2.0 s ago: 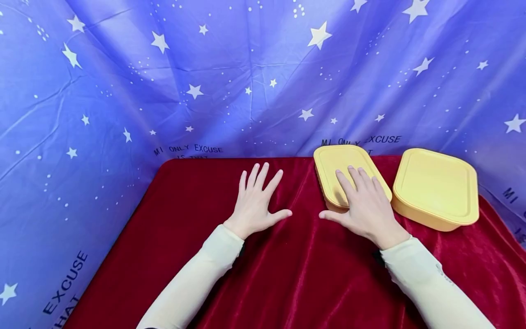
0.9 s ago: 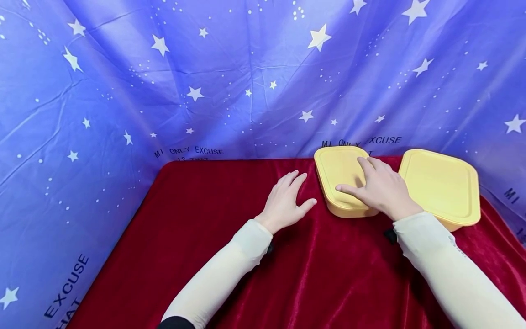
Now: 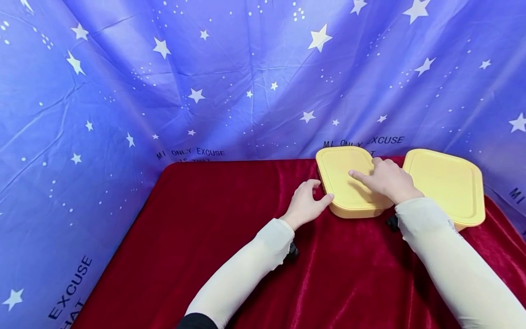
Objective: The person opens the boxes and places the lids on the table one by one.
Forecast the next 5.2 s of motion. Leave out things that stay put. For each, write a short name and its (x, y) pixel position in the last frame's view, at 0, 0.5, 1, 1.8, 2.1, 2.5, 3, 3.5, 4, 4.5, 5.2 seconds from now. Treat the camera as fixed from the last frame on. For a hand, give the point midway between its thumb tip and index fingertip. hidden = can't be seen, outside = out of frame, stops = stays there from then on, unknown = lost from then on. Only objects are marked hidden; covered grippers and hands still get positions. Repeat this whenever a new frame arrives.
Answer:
small yellow lidded box: (351, 182) (350, 182) (350, 182) (350, 182) (350, 182) (348, 182) (344, 182) (343, 182) (342, 182) (339, 182) (336, 182)
left hand: (333, 189) (337, 193) (338, 195) (338, 196) (337, 195) (335, 196) (332, 195) (329, 195) (327, 195) (324, 194) (321, 193)
right hand: (370, 167) (378, 170) (386, 182) (387, 182) (387, 183) (385, 183) (381, 187) (380, 187) (379, 187) (375, 186) (371, 182)

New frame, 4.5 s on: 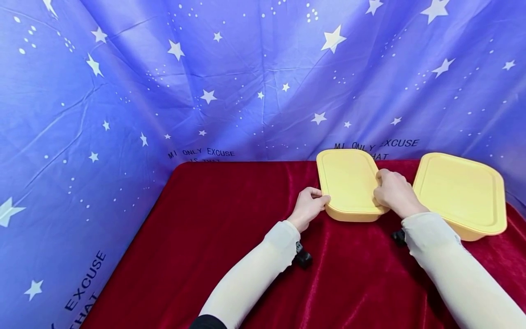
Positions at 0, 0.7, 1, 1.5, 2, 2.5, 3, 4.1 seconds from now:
small yellow lidded box: (350, 185) (347, 185) (346, 184) (344, 185) (342, 185) (340, 185) (338, 185) (332, 184)
left hand: (335, 197) (331, 196) (329, 196) (327, 196) (325, 196) (324, 196) (321, 196) (315, 196)
right hand: (388, 190) (384, 186) (382, 186) (380, 184) (379, 184) (377, 184) (374, 183) (369, 182)

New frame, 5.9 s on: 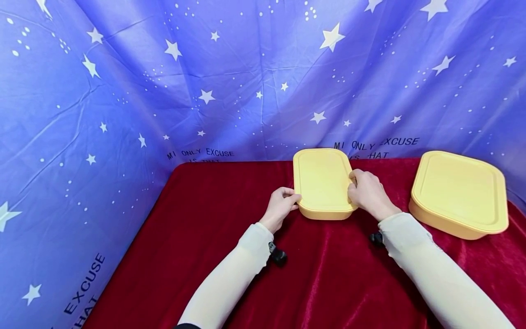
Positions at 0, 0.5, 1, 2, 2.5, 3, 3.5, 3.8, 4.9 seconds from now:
small yellow lidded box: (324, 184) (322, 184) (320, 184) (316, 184) (314, 184) (313, 183) (311, 183) stops
left hand: (306, 196) (305, 196) (303, 196) (299, 196) (297, 196) (295, 196) (294, 196) stops
right hand: (360, 180) (359, 180) (357, 179) (352, 179) (350, 179) (348, 179) (346, 179) (345, 179) (341, 178)

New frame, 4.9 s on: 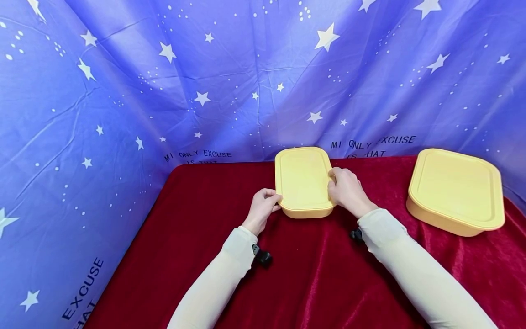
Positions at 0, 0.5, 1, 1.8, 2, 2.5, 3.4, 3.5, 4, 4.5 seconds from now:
small yellow lidded box: (304, 182) (302, 182) (300, 182) (296, 183) (295, 183) (294, 183) (290, 183) (290, 183) (287, 183) (284, 184)
left hand: (287, 196) (285, 197) (282, 197) (280, 197) (279, 197) (277, 197) (273, 198) (273, 197) (270, 197) (267, 198)
right hand: (338, 178) (337, 177) (334, 177) (331, 178) (330, 178) (328, 178) (324, 178) (323, 178) (320, 179) (317, 179)

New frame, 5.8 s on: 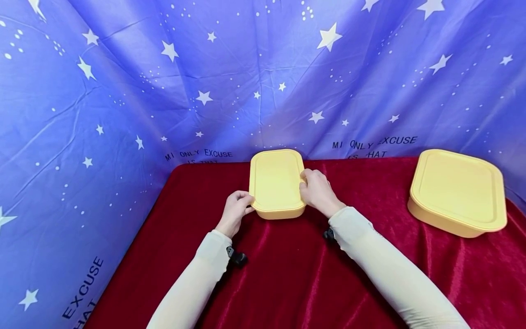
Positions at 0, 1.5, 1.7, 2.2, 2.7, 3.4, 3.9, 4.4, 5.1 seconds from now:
left hand: (260, 198) (252, 198) (251, 197) (250, 197) (250, 193) stops
right hand: (309, 179) (301, 180) (300, 179) (298, 180) (300, 179) (299, 185) stops

